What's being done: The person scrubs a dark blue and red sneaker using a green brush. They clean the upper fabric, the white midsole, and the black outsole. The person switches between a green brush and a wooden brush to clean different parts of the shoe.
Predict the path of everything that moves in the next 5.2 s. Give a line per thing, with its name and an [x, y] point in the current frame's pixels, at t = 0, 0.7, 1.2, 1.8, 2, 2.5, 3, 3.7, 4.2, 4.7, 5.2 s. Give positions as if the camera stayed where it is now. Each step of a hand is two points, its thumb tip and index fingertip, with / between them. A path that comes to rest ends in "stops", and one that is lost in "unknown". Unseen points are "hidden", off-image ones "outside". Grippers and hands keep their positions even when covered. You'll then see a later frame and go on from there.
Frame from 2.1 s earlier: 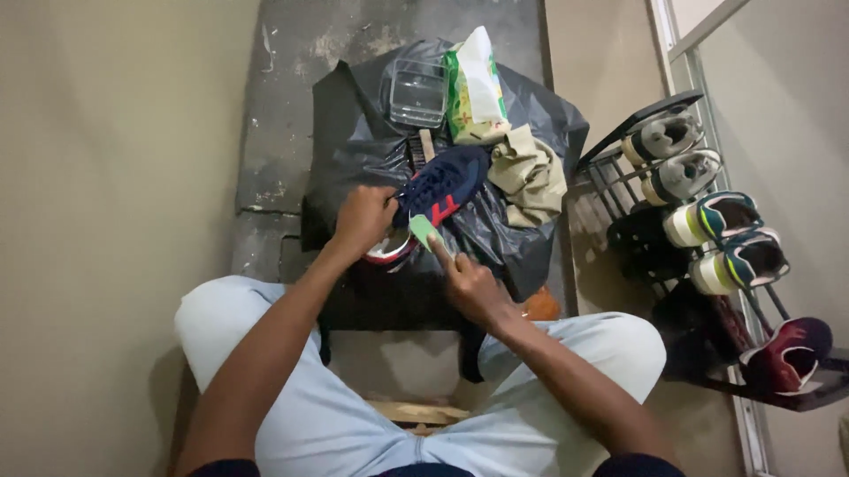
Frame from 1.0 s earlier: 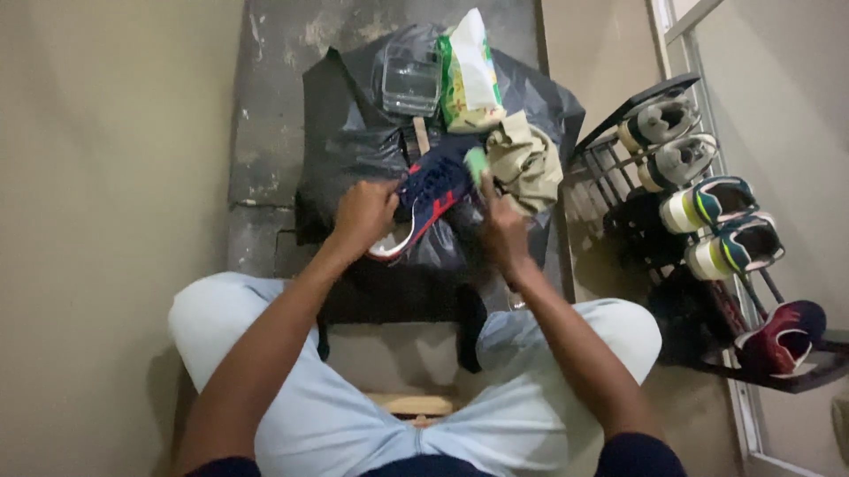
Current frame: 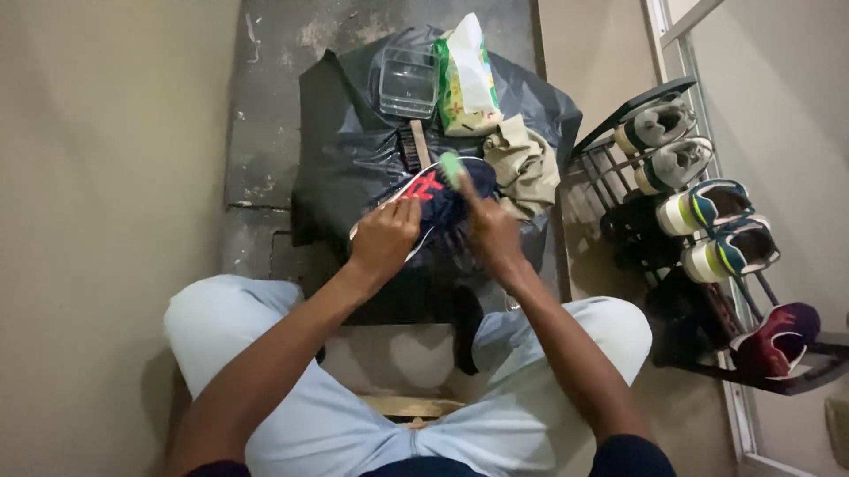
dark blue and red sneaker: [424, 201] [427, 208] [425, 206] [425, 204] [424, 204] [419, 208] [416, 216] [408, 212] stops
green brush: [462, 183] [502, 178] [496, 180] [450, 206] [493, 176] [473, 186] [439, 225] [469, 193] [448, 208] stops
left hand: [410, 211]/[414, 204] [425, 216]/[427, 210] [418, 213]/[422, 208] [409, 207]/[407, 212] [407, 207]/[407, 213] [403, 210]/[403, 205] [391, 206]/[391, 198] [383, 195]/[382, 201] [411, 225]/[389, 196] [403, 235]/[405, 197] [389, 215]/[376, 208]
right hand: [476, 211]/[461, 175] [502, 209]/[501, 167] [503, 208]/[489, 181] [463, 236]/[445, 204] [505, 202]/[490, 166] [482, 212]/[469, 185] [455, 249]/[435, 227] [482, 216]/[463, 188] [454, 234]/[440, 204] [462, 228]/[446, 198] [458, 228]/[440, 197]

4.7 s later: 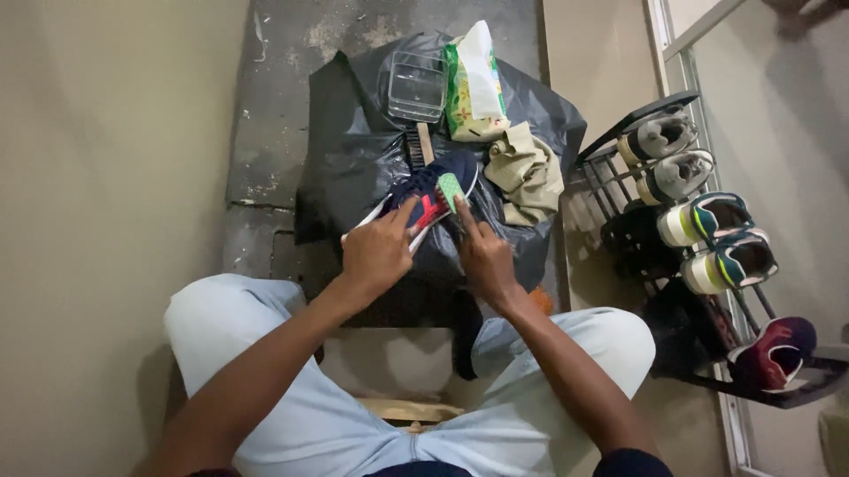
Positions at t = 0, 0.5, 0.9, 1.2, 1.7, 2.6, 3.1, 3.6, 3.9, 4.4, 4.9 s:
green brush: [459, 205] [456, 206] [459, 195] [457, 196] [464, 193] [464, 196] [448, 213] [432, 228] [478, 191] [475, 194] [459, 204]
left hand: [411, 236]/[414, 198] [397, 216]/[385, 208] [387, 216]/[389, 204] [384, 211]/[388, 204] [390, 211]/[392, 207] [393, 213]/[392, 208] [390, 212]/[393, 208] [390, 207]/[382, 188] [394, 207]/[387, 189] stops
right hand: [468, 231]/[455, 201] [465, 231]/[449, 200] [475, 220]/[454, 191] [477, 220]/[456, 188] [480, 219]/[461, 188] [477, 227]/[460, 193] [461, 242]/[444, 217] [447, 258]/[431, 235] [487, 220]/[475, 188] [486, 222]/[471, 192] [470, 237]/[451, 206]

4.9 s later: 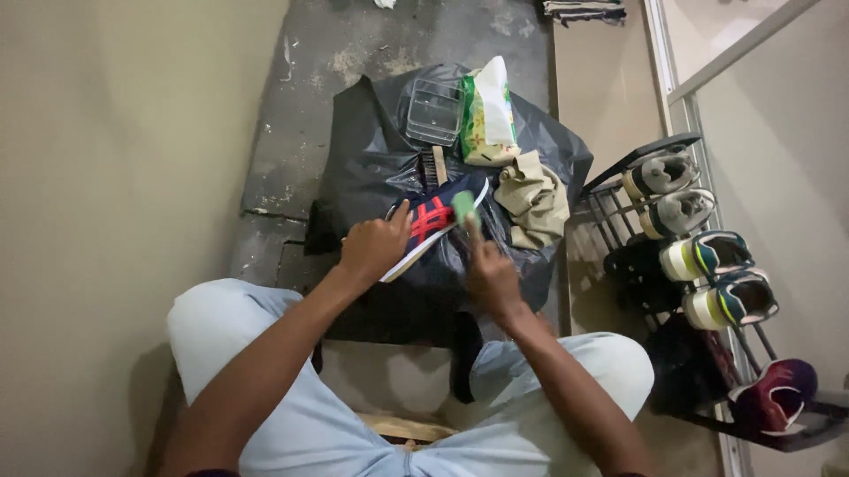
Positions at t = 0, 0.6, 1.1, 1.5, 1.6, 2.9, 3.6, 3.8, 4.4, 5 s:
green brush: [471, 221] [469, 220] [487, 205] [471, 224] [486, 211] [471, 219] [480, 226] [472, 224] [489, 226] [453, 249]
right hand: [479, 253]/[463, 222] [487, 245]/[464, 215] [499, 232]/[484, 198] [486, 248]/[468, 217] [497, 235]/[491, 221] [486, 242]/[471, 215] [481, 254]/[472, 224] [485, 251]/[470, 221] [494, 247]/[481, 217] [464, 271]/[452, 247]

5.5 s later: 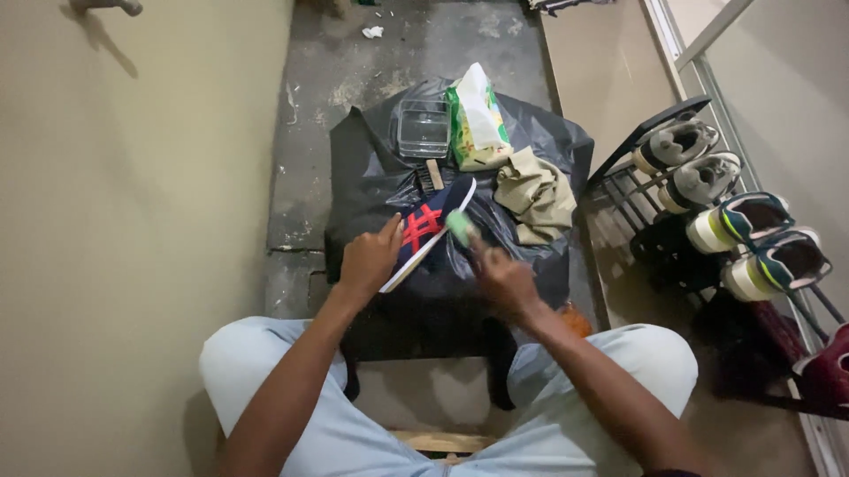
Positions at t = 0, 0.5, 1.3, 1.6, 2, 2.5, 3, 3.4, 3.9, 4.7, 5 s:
dark blue and red sneaker: [418, 231] [421, 231] [421, 231] [421, 231] [418, 230] [420, 230] [418, 229] [414, 225] [400, 223] [402, 227] [411, 218]
green brush: [470, 238] [483, 216] [489, 208] [496, 204] [491, 206] [494, 204] [502, 202] [475, 144] [421, 128] [459, 129] [507, 197]
left hand: [402, 232]/[400, 217] [401, 232]/[401, 216] [402, 232]/[402, 216] [402, 232]/[402, 218] [400, 233]/[401, 216] [401, 231]/[401, 217] [399, 230]/[400, 217] [403, 237]/[395, 214] [408, 237]/[386, 212] [405, 245]/[391, 200] [406, 235]/[387, 193]
right hand: [475, 257]/[465, 234] [494, 234]/[479, 205] [502, 235]/[483, 203] [510, 231]/[493, 199] [513, 229]/[488, 202] [507, 233]/[492, 200] [517, 222]/[498, 193] [482, 169]/[477, 134] [433, 136]/[428, 132] [490, 134]/[481, 122] [525, 202]/[521, 203]

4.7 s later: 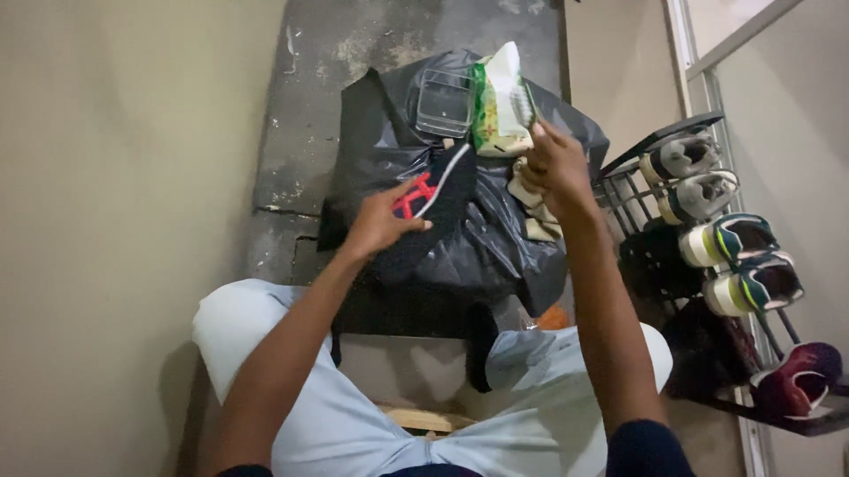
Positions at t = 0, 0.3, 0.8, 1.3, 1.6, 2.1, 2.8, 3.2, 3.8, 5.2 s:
dark blue and red sneaker: [424, 209] [440, 203] [421, 169] [392, 144] [391, 147] [376, 139] [364, 129] [369, 129] [423, 205] [439, 229]
green brush: [532, 122] [568, 201] [499, 236] [480, 239] [467, 241] stops
wooden brush with black bristles: [447, 144] [447, 144] [447, 144] [447, 144] [446, 158] [457, 135] [442, 95] [444, 95] [508, 183] [452, 207]
left hand: [426, 229]/[415, 180] [435, 221]/[416, 172] [412, 188]/[401, 159] [377, 158]/[371, 144] [374, 156]/[368, 143] [363, 145]/[353, 129] [349, 136]/[340, 122] [355, 134]/[343, 119] [421, 203]/[412, 180] [437, 265]/[418, 218]
right hand: [536, 126]/[525, 111] [559, 202]/[553, 202] [495, 241]/[496, 232] [458, 172]/[464, 172] [449, 166]/[469, 157] [451, 148]/[478, 133] [445, 106]/[455, 92] [447, 105]/[454, 91] [513, 200]/[506, 169] [443, 219]/[456, 198]

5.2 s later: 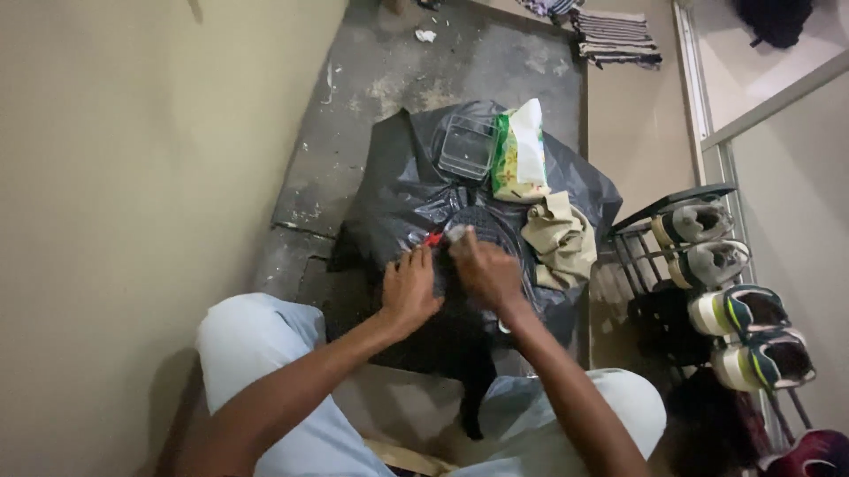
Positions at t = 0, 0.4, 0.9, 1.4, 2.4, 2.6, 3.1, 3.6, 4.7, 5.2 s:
wooden brush with black bristles: [463, 242] [450, 250] [476, 239] [482, 220] [486, 251] [496, 208] [494, 227] [483, 265] [465, 206] [471, 239]
right hand: [453, 253]/[467, 234] [449, 263]/[450, 238] [464, 250]/[478, 226] [473, 232]/[484, 206] [474, 256]/[488, 237] [484, 208]/[497, 201] [480, 229]/[496, 216] [472, 269]/[486, 255] [457, 207]/[470, 193] [457, 244]/[471, 228]

